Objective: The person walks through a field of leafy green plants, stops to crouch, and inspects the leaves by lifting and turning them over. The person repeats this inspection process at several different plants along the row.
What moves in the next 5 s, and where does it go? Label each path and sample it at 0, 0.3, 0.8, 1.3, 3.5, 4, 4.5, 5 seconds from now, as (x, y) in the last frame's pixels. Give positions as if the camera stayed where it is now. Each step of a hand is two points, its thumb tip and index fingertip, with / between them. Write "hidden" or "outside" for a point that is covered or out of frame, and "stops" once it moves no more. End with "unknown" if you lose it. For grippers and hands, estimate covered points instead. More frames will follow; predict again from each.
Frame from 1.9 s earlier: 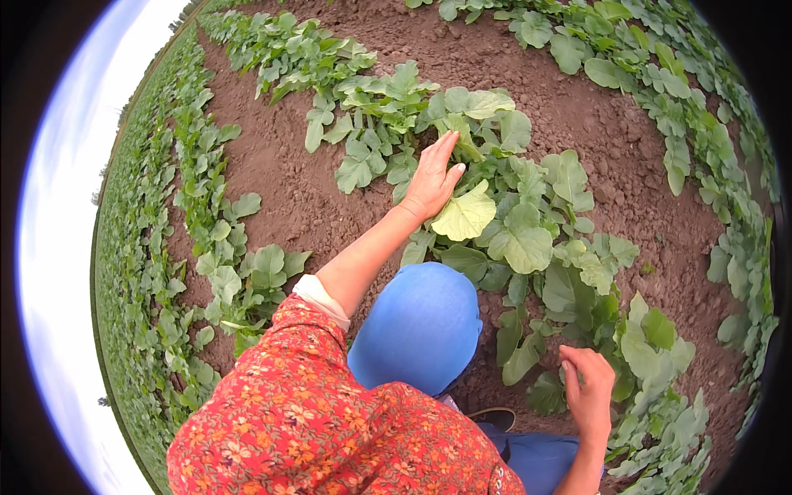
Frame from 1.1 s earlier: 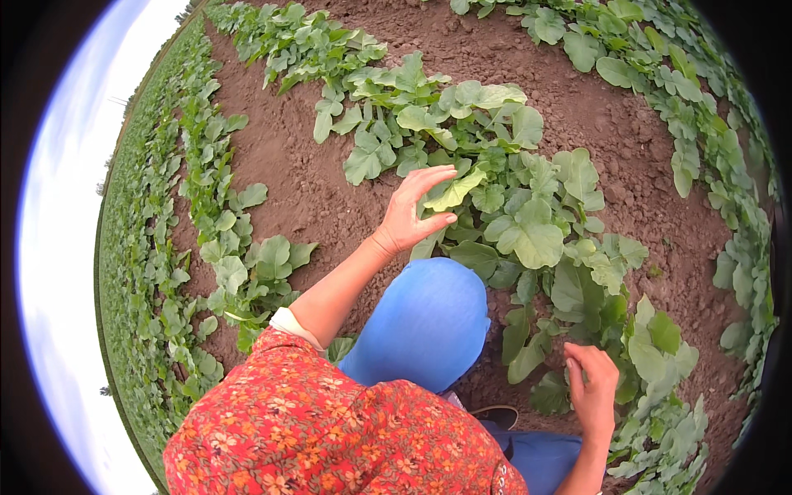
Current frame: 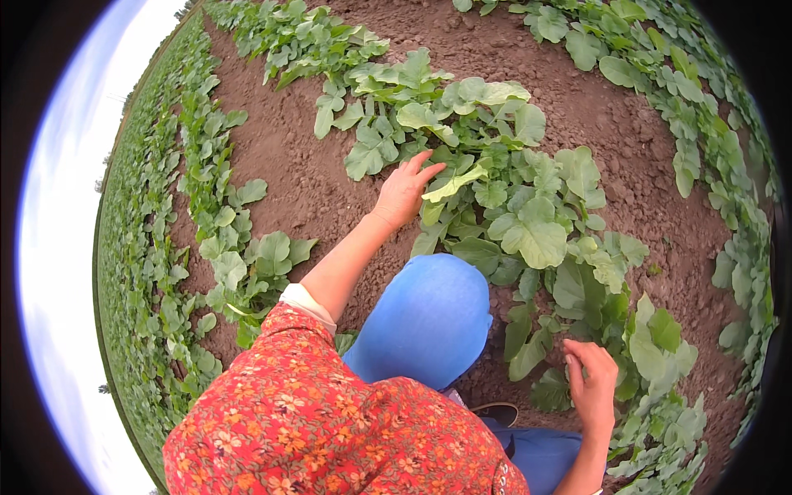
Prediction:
lobed gray-green leaf: (369, 152) (369, 152) (361, 134) (368, 153) (368, 153) hidden hidden hidden
long veined green leaf: (501, 93) (501, 93) (501, 93) (501, 93) (411, 78) hidden hidden hidden
large oval green leaf: (645, 351) (645, 351) (645, 351) (645, 351) (645, 351) (645, 351) (662, 316) (654, 281)
left hand: (418, 187)/(442, 167) (415, 180)/(424, 174) (358, 104)/(375, 107) (347, 151)/(339, 150) (388, 78)/(387, 75) (652, 293)/(676, 291) (654, 294)/(653, 289) (656, 259)/(652, 263)
right hand: (573, 359)/(571, 345) (573, 357)/(571, 344) (573, 358)/(571, 345) (570, 357)/(569, 345) (559, 372)/(565, 359) (588, 371)/(596, 358) (676, 364)/(682, 354) (665, 301)/(669, 285)

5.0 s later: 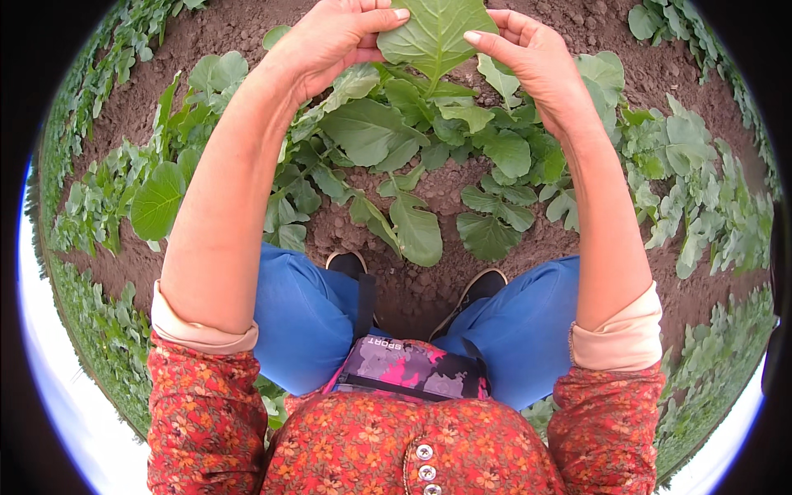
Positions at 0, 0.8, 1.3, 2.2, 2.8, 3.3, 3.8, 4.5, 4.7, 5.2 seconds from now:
large oval green leaf: (434, 33) (437, 31) (452, 34) (473, 51) (458, 29) (455, 27) (503, 94) stops
broad blue-green leaf: (590, 109) (590, 109) (564, 102) (674, 135) (584, 106) stops
small serrated green leaf: (507, 153) (507, 153) (507, 153) (507, 153) (516, 170) (522, 182) (509, 162) stops
wavy-edged green leaf: (292, 50) (292, 50) (292, 50) (292, 50) (292, 50) (292, 50) (292, 50) (331, 67) stops
broad dark green leaf: (365, 130) (365, 130) (365, 130) (365, 130) (365, 130) (365, 130) (365, 130) (365, 130) (355, 134) (422, 239)
left hand: (405, 15)/(406, 24) outside/(399, 6) (425, 9)/(423, 12) (442, 31)/(434, 38) (423, 18)/(412, 27) (432, 16)/(422, 23) outside (311, 67)/(300, 58) (305, 61)/(295, 63) (295, 58)/(283, 70)
right hand: (468, 34)/(468, 19) (509, 31)/(498, 19) (561, 138)/(572, 73) (693, 145)/(694, 144) (495, 135)/(489, 102) (566, 194)/(556, 183) (557, 111)/(553, 98) (403, 162)/(395, 122) (406, 174)/(402, 144) (490, 268)/(476, 233)

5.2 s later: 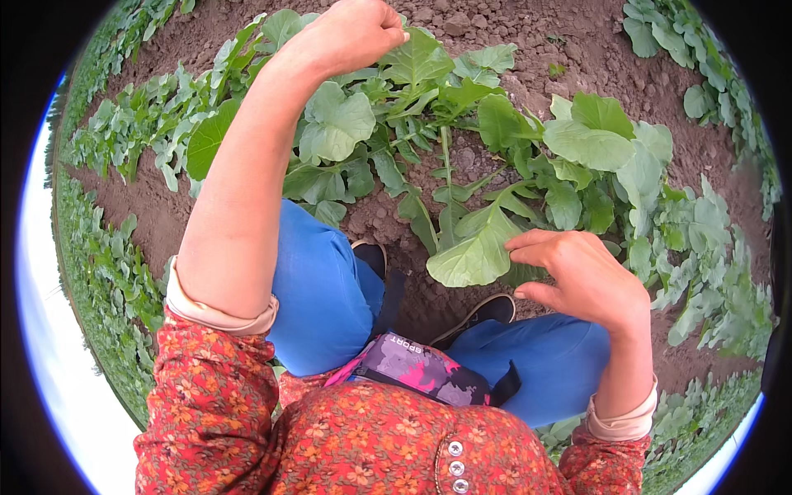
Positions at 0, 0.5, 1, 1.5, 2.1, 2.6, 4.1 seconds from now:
wavy-edged green leaf: (416, 59) (426, 59) (420, 59) (380, 29) stops
broad dark green leaf: (475, 252) (491, 269) (484, 267) (463, 207) (433, 141) stops
round pale green leaf: (337, 123) (337, 123) (337, 123) (337, 123) (311, 86) (250, 104) (291, 103)
smooth dark green leaf: (312, 183) (312, 183) (312, 183) (312, 183) (312, 183) (312, 183) (409, 230)
left hand: (396, 39)/(377, 46) (408, 39)/(399, 44) (401, 41)/(387, 46) (345, 9)/(338, 15) (291, 99)/(320, 59) (220, 101)/(228, 72) (262, 89)/(270, 62)
right hand: (527, 294)/(522, 259) (542, 297)/(544, 269) (536, 293)/(540, 265) (528, 265)/(526, 223) (509, 249)/(491, 182) (497, 256)/(482, 203) (452, 223)/(445, 205)

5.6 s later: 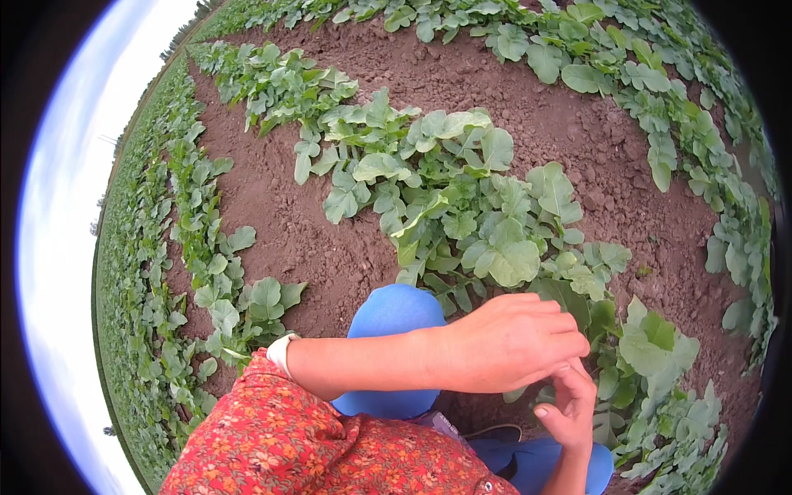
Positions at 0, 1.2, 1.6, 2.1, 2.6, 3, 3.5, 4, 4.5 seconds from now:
long veined green leaf: (465, 121) hidden (465, 116) (376, 113) (370, 120) stops
left hand: (558, 365)/(571, 350) (472, 145)/(477, 114) (446, 124)/(446, 115) (370, 115)/(365, 119) (358, 125)/(355, 127) (356, 128)/(353, 128) (354, 128)/(348, 127) stops
right hand: (532, 410)/(538, 364) (534, 400)/(545, 364) (539, 391)/(546, 358) (532, 404)/(542, 367) (533, 402)/(539, 368) (528, 404)/(540, 368) stops

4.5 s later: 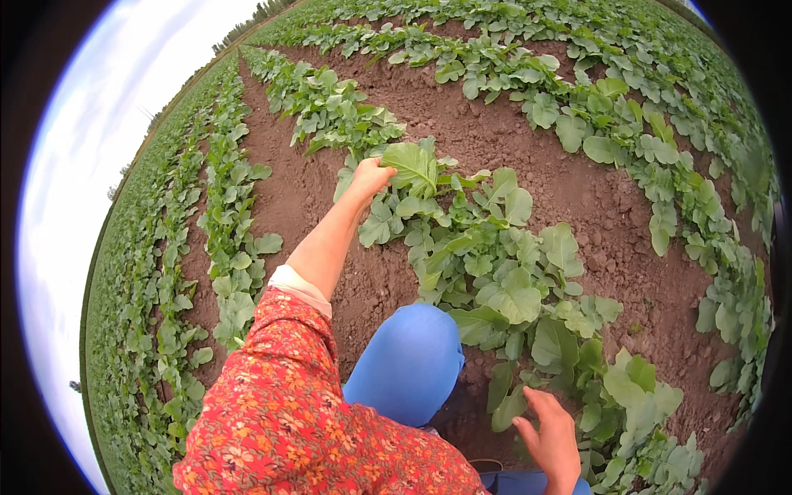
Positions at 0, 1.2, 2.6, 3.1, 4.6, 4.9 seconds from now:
left hand: (394, 172)/(394, 169) (416, 374)/(437, 366) (357, 426)/(386, 407) (505, 375)/(515, 359) (495, 346)/(503, 339) (484, 323)/(493, 317)
right hand: (515, 425)/(528, 394) outside unknown

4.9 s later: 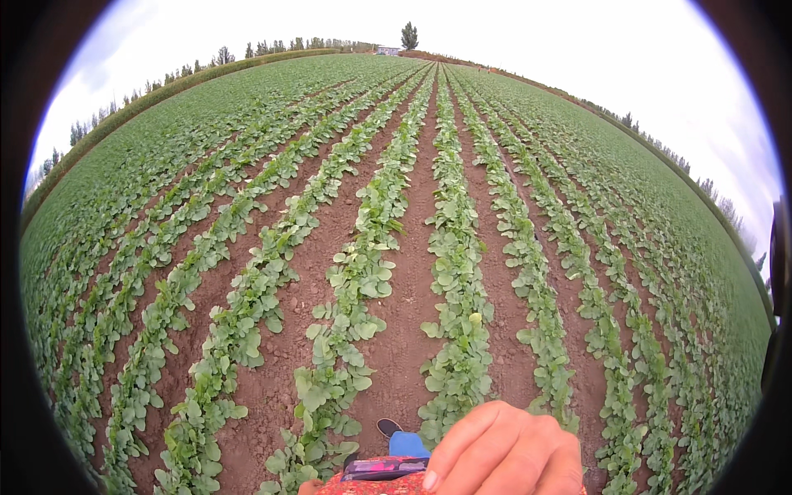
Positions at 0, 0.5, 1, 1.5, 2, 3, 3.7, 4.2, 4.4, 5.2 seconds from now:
left hand: (325, 476)/(322, 474) (330, 478)/(327, 477) (332, 477)/(329, 476) (331, 484)/(328, 482) (326, 483)/(327, 479) (352, 366)/(352, 364) (372, 326)/(372, 327) (346, 311)/(345, 314) (368, 287)/(368, 290) (399, 222)/(399, 224)
right hand: outside outside outside outside (514, 457)/(410, 439) (519, 243)/(497, 242) (480, 180)/(467, 178) (479, 310)/(478, 315) (481, 305)/(480, 309) (475, 239)/(473, 242)

